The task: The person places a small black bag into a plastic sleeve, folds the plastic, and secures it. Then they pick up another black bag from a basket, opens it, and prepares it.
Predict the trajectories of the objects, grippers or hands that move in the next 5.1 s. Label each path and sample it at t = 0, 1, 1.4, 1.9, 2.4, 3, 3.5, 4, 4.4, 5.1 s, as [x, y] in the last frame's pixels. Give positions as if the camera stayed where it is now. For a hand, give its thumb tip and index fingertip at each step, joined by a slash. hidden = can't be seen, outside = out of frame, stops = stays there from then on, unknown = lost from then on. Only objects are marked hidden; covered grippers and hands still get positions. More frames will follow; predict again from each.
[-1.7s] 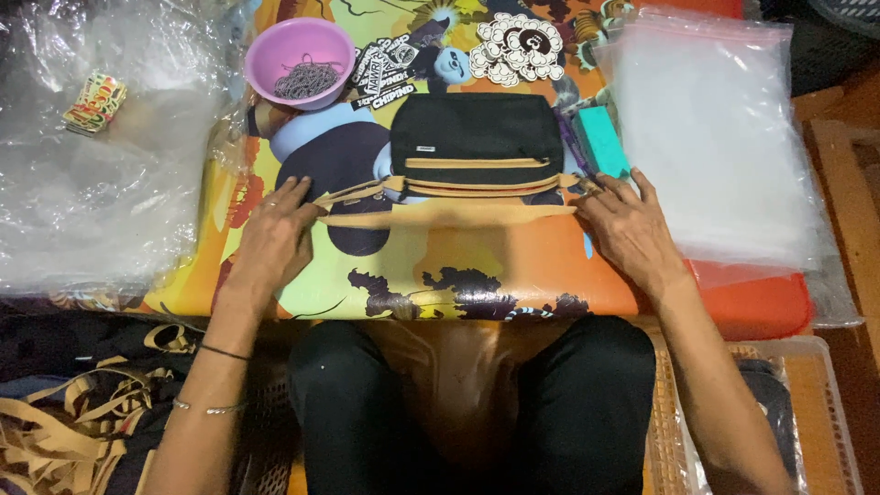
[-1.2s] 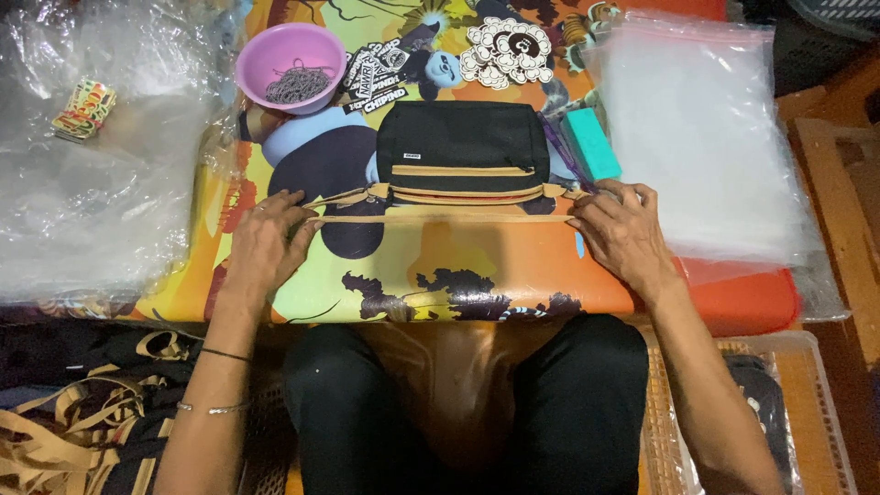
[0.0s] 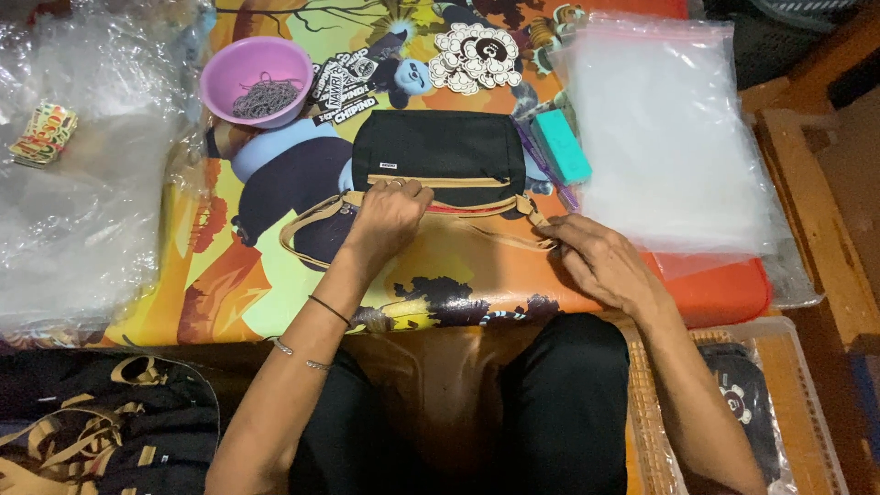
left hand: [419, 208]/[421, 201] [466, 235]/[455, 217] [446, 206]/[443, 205] [431, 202]/[422, 197] [389, 205]/[391, 200] [386, 203]/[378, 197] [383, 203]/[379, 195] [383, 199]/[388, 206] [388, 221]/[385, 206] [379, 209]/[385, 204]
right hand: [558, 248]/[538, 236] [487, 201]/[492, 203] [491, 200]/[497, 204] [487, 207]/[493, 194] [482, 204]/[492, 200] [445, 218]/[457, 213] [383, 319]/[387, 306] [452, 230]/[459, 228] [471, 216]/[487, 219] [487, 206]/[490, 207]

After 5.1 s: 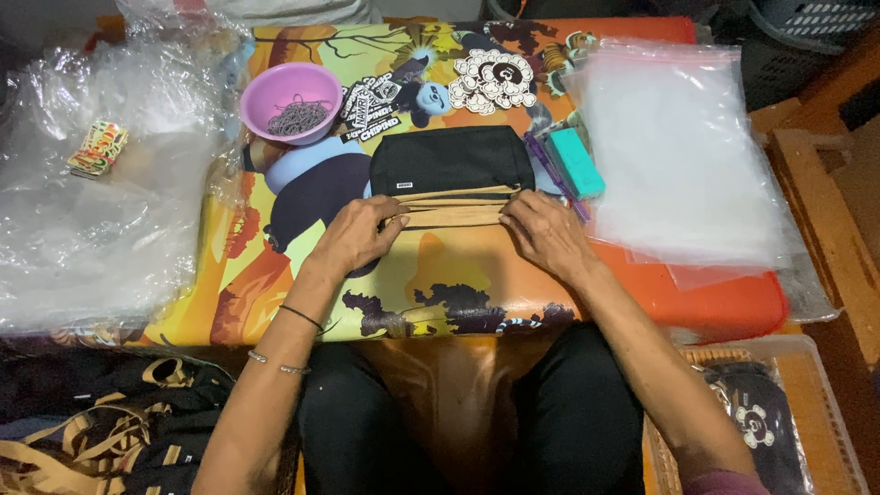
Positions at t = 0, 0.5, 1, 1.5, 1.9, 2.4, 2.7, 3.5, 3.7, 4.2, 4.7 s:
left hand: [402, 220]/[407, 216] [409, 215]/[403, 211] [410, 213]/[405, 207] [400, 224]/[403, 206] [402, 216]/[402, 205] [398, 225]/[394, 209] [404, 216]/[387, 206] [393, 221]/[403, 208] [398, 217]/[402, 200] [412, 218]/[402, 211] [457, 212]/[453, 206]

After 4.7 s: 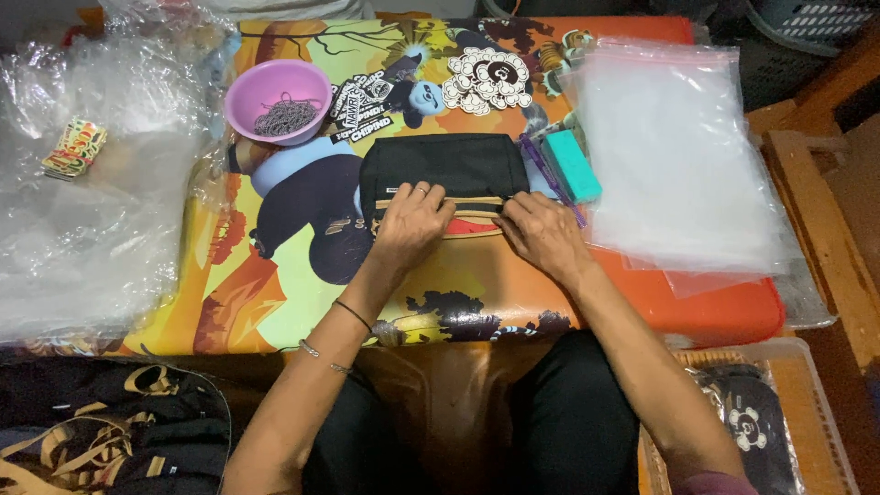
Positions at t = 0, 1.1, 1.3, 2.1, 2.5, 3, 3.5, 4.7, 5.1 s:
left hand: [451, 216]/[447, 210] [392, 227]/[399, 230] [396, 225]/[397, 232] [399, 235]/[407, 232] [389, 246]/[404, 233] [402, 244]/[391, 244] [395, 236]/[392, 234] stops

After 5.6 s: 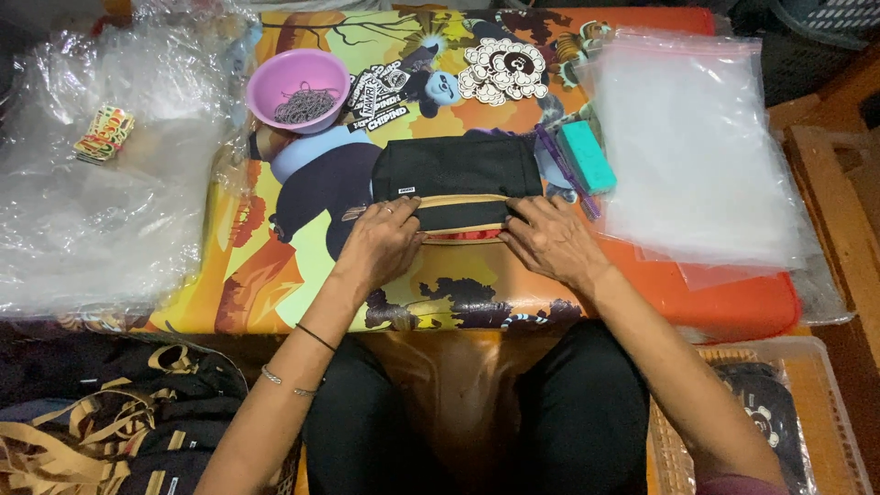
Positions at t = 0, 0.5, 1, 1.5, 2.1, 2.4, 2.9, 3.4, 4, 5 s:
purple toothbrush: [567, 170] [567, 170] [567, 170] [567, 170] [567, 170] [556, 156] [556, 157] [585, 151] [556, 196] [514, 196]
left hand: [425, 238]/[414, 229] [428, 245]/[428, 220] [412, 237]/[415, 231] [415, 237]/[425, 232] [457, 248]/[474, 221] [456, 252]/[468, 229] [456, 251]/[465, 234] [455, 249]/[465, 234] [453, 252]/[465, 236] [451, 257]/[464, 234]
right hand: [499, 233]/[514, 231] [497, 241]/[512, 233] [517, 231]/[527, 238] [519, 230]/[529, 241] [538, 215]/[545, 207] [581, 197]/[579, 191] [570, 218]/[576, 182] [593, 175]/[592, 167] [577, 182]/[561, 171] [528, 206]/[525, 203]

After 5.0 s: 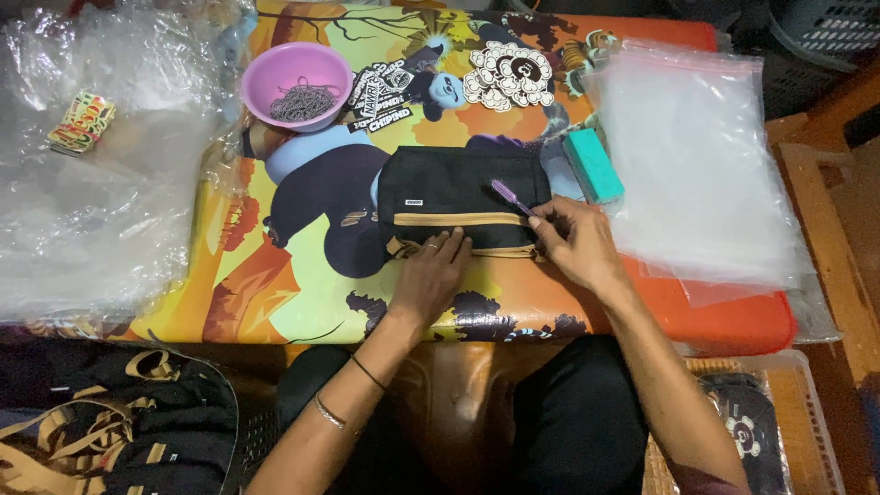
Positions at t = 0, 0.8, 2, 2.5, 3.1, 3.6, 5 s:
purple toothbrush: [525, 209] [496, 241] [453, 151] [435, 222] [454, 181] [530, 207] [559, 185]
right hand: [537, 219]/[534, 215] [527, 272]/[501, 244] [471, 162]/[471, 164] [456, 216]/[459, 219] [472, 185]/[475, 187] [565, 231]/[562, 218] [577, 196]/[577, 202]

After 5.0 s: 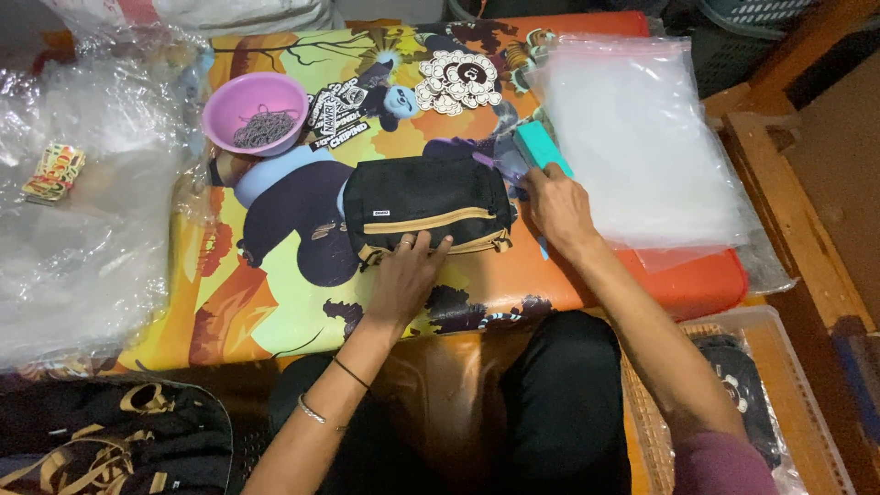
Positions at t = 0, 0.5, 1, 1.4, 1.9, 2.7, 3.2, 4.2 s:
purple toothbrush: [512, 176] [520, 226] [581, 223] [558, 216] [469, 258] [407, 241] [382, 223] [488, 162]
left hand: [428, 268]/[446, 241] [429, 268]/[444, 244] [425, 265]/[432, 244] [445, 277]/[438, 244] [455, 287]/[440, 251] [462, 302]/[442, 260] stops
right hand: [530, 184]/[532, 189] [541, 242]/[541, 241] [604, 264]/[598, 248] [578, 245]/[573, 232] [503, 288]/[493, 277] [428, 255]/[431, 259] [400, 211]/[401, 216] [506, 188]/[501, 175]

